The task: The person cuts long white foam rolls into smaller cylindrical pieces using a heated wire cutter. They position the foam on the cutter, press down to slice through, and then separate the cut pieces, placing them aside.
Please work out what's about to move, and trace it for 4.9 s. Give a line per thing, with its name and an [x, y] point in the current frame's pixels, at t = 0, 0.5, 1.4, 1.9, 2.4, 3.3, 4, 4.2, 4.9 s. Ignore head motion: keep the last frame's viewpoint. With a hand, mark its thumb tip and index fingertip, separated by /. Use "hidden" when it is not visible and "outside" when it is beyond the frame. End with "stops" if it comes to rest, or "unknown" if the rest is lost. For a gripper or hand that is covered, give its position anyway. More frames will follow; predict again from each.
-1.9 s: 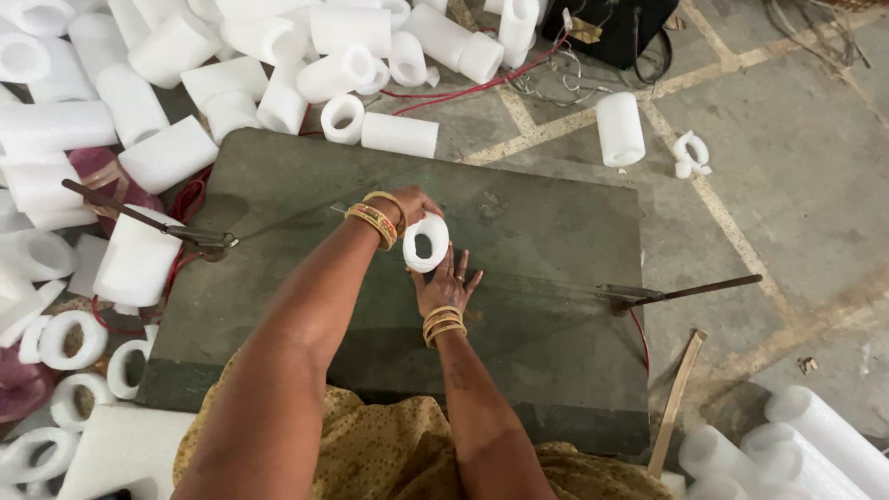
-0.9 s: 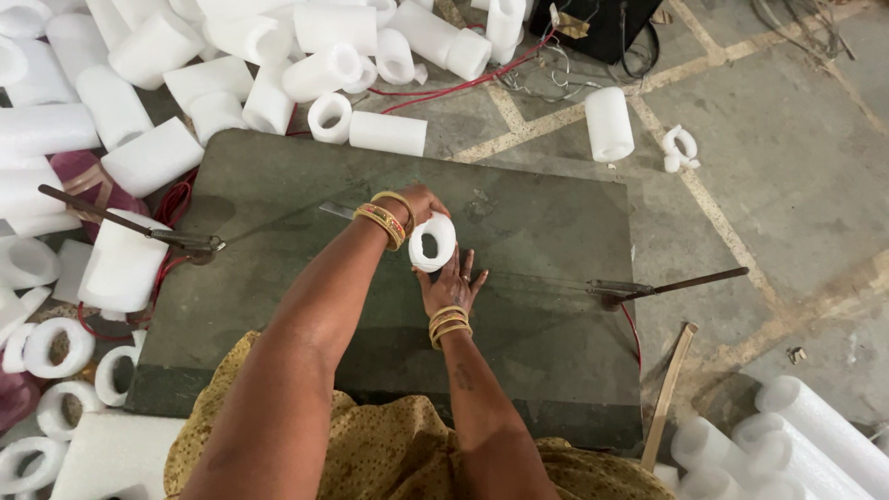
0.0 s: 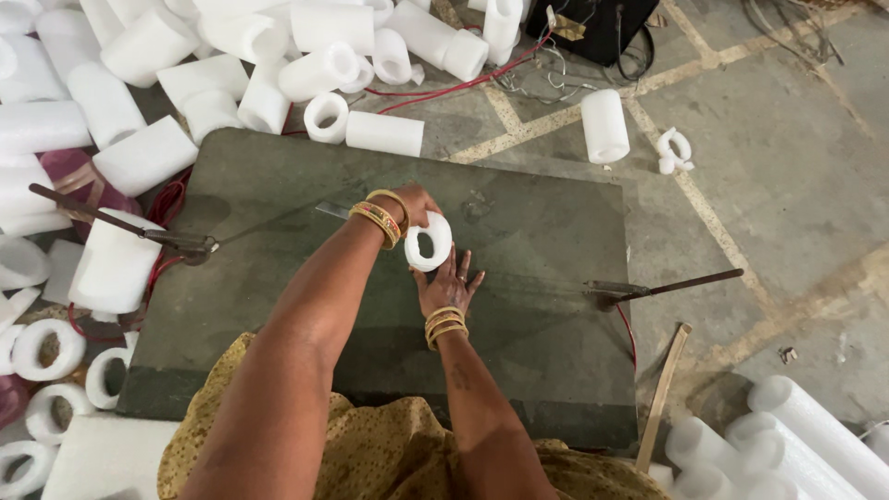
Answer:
white foam tube: [428, 242] [416, 191] [360, 489] [380, 494] [411, 435] [371, 470] [327, 404] [320, 396] [316, 376]
short white foam ring: hidden hidden outside [272, 470] outside hidden hidden hidden hidden
left hand: [424, 227]/[443, 217] [405, 167]/[411, 151] [272, 481]/[282, 460] [253, 447]/[264, 422] outside/[21, 499] outside/[309, 459] [287, 406]/[325, 363] [254, 379]/[313, 350] [262, 410]/[289, 341]
right hand: [413, 268]/[450, 245] [415, 283]/[451, 255] outside/[403, 400] outside/[408, 417] [442, 476]/[442, 400] [407, 491]/[413, 409] [363, 423]/[368, 380] [360, 414]/[364, 377] [362, 385]/[373, 338]

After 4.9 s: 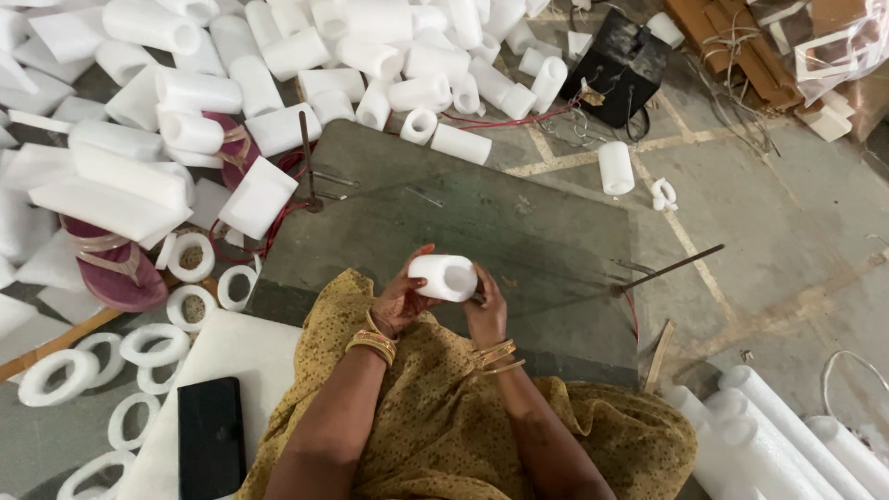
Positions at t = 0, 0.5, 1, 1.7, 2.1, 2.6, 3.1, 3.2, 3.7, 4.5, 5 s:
white foam tube: [442, 276] [446, 279] [493, 278] [493, 259] [494, 257] [494, 254] [493, 252] [492, 251] [492, 250] [482, 279] [472, 284]
left hand: [429, 275]/[435, 244] [424, 253]/[438, 269] [434, 263]/[432, 261] [435, 267]/[437, 265] [436, 268]/[437, 266] [436, 268]/[437, 267] [436, 268]/[438, 266] [435, 267]/[438, 265] [436, 267]/[437, 266] [439, 260]/[440, 261] [447, 270]/[457, 263]
right hand: [462, 298]/[475, 264] [451, 306]/[461, 282] [481, 283]/[502, 268] [478, 264]/[508, 254] [478, 262]/[508, 250] [478, 261]/[502, 250] [477, 259]/[504, 249] [477, 258]/[502, 248] [473, 258]/[508, 249] [468, 285]/[498, 271] [480, 297]/[489, 269]

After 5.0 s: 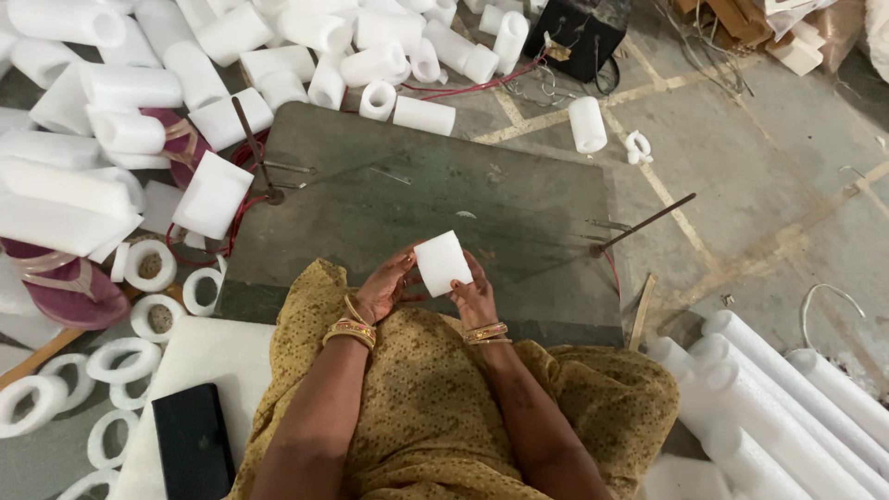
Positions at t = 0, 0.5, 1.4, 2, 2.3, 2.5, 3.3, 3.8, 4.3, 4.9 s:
white foam tube: [443, 262] [439, 258] [431, 263] [432, 256] [423, 248] [419, 244] hidden hidden hidden hidden
left hand: [414, 252]/[426, 242] [418, 260]/[423, 238] [410, 238]/[423, 239] [422, 248]/[417, 248] [394, 233]/[414, 250] [388, 231]/[422, 251] [382, 231]/[394, 240] [390, 235]/[397, 243] [381, 263]/[381, 257] [430, 290]/[420, 288]
right hand: [452, 275]/[460, 245] [446, 271]/[463, 241] [461, 262]/[448, 270] [441, 271]/[452, 246] [458, 267]/[464, 244] [458, 259]/[464, 236] [573, 77]/[583, 58] [544, 322]/[541, 301] [513, 349]/[517, 347] [444, 284]/[435, 276]

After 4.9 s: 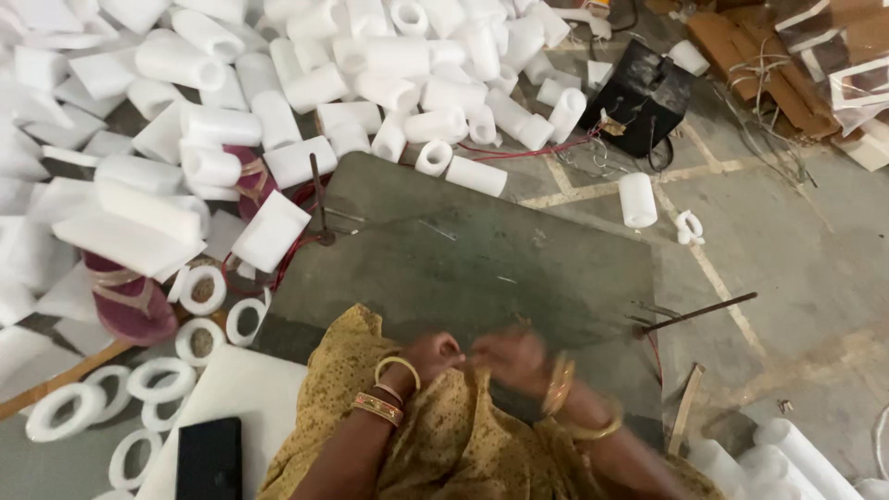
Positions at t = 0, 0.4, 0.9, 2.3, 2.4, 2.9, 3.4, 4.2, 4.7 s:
thin metal blade: [438, 229] [438, 229] [431, 225] [521, 312] [534, 303] [513, 317] [487, 351] [480, 347] [461, 359]
left hand: [464, 355]/[454, 351] [468, 352]/[461, 357] [469, 341]/[460, 354] [330, 333]/[328, 319] [305, 356]/[296, 347] [313, 381]/[310, 361] [314, 380]/[312, 362] [322, 386]/[311, 367] [313, 382]/[311, 363]
right hand: [481, 354]/[473, 343] [478, 207]/[475, 206] [439, 228]/[447, 215] [524, 322]/[519, 322] [531, 318]/[528, 319] [509, 337]/[509, 336] [499, 360]/[503, 358] [505, 352]/[497, 352] [478, 367]/[471, 359]

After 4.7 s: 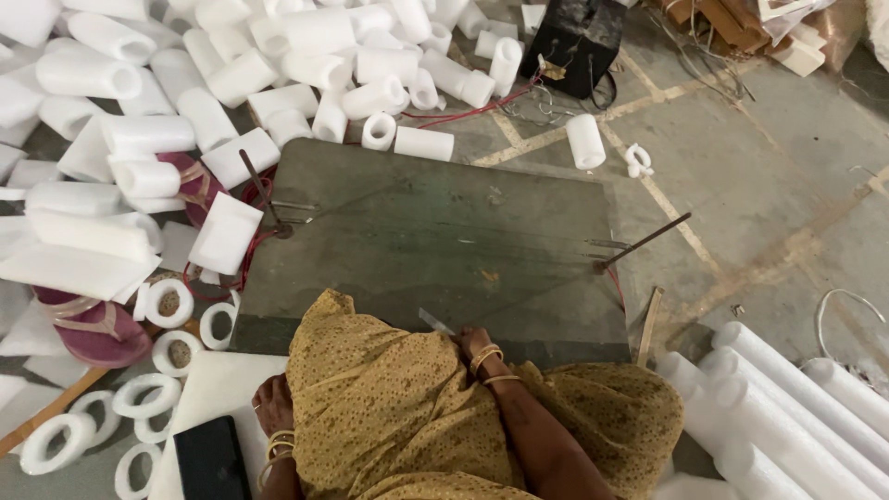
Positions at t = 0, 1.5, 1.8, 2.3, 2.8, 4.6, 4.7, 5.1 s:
thin metal blade: [435, 322] [502, 240] [439, 238] [410, 227] [501, 245] [418, 223] [479, 212] hidden
right hand: [451, 327]/[443, 321] [490, 254]/[482, 255] [435, 245]/[429, 249] [408, 244]/[404, 243] [497, 243]/[488, 246] [441, 228]/[425, 241] [497, 239]/[498, 232] [469, 222]/[478, 222]

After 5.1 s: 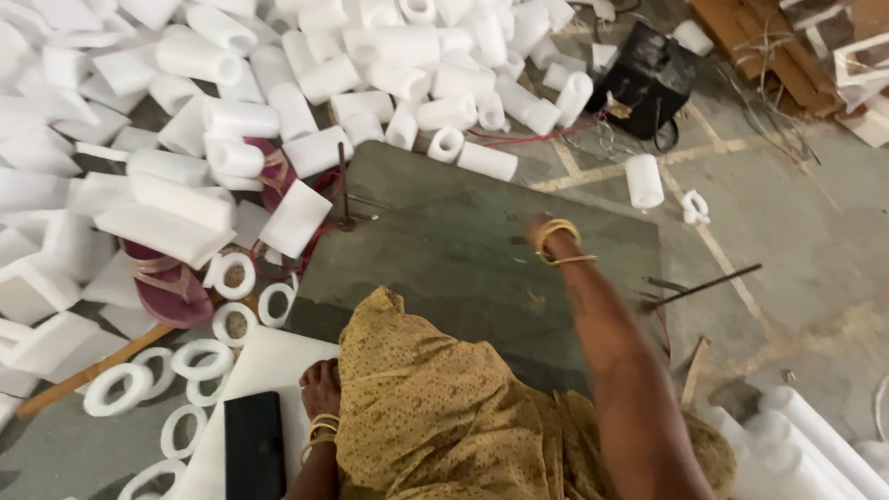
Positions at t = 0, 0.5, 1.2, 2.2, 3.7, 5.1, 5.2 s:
thin metal blade: hidden hidden hidden [425, 219] [507, 245] [491, 264] [512, 274]
right hand: [531, 241]/[538, 243] [465, 217]/[473, 214] [434, 231]/[443, 236] [441, 240]/[442, 239] [504, 253]/[498, 252] [488, 275]/[481, 280] [509, 278]/[499, 286]

